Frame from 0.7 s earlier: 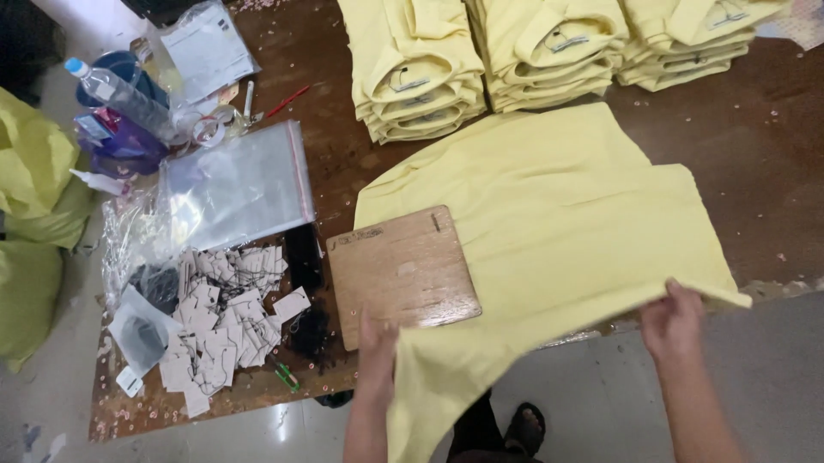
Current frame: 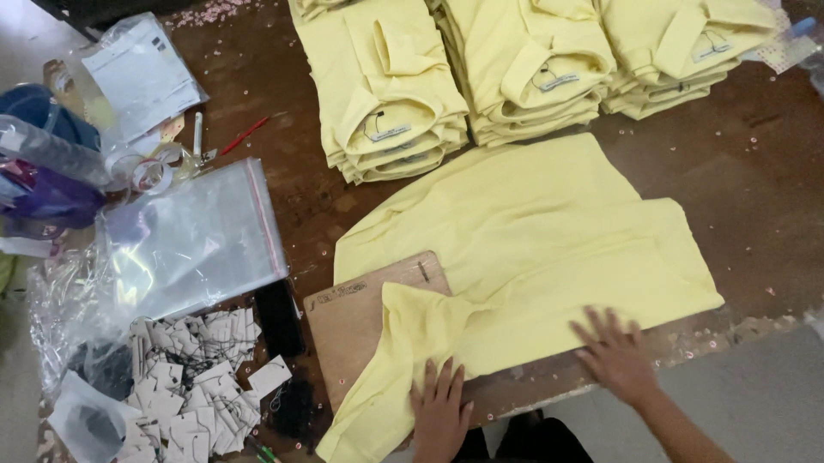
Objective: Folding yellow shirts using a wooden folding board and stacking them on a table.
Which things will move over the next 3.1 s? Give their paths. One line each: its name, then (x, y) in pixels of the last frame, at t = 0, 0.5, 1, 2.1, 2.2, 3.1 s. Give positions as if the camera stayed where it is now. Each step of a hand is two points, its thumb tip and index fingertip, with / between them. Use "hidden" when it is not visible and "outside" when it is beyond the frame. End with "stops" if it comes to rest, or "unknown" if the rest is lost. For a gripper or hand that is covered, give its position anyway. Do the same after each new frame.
left hand: (473, 404)/(463, 367) (366, 433)/(364, 435) (362, 430)/(318, 430) (415, 363)/(402, 343) (399, 355)/(387, 339) (372, 305)/(373, 297)
right hand: (581, 359)/(578, 318) (632, 259)/(626, 246) (626, 281)/(628, 277) (615, 269)/(591, 268) (645, 250)/(612, 237) (633, 210)/(629, 203)

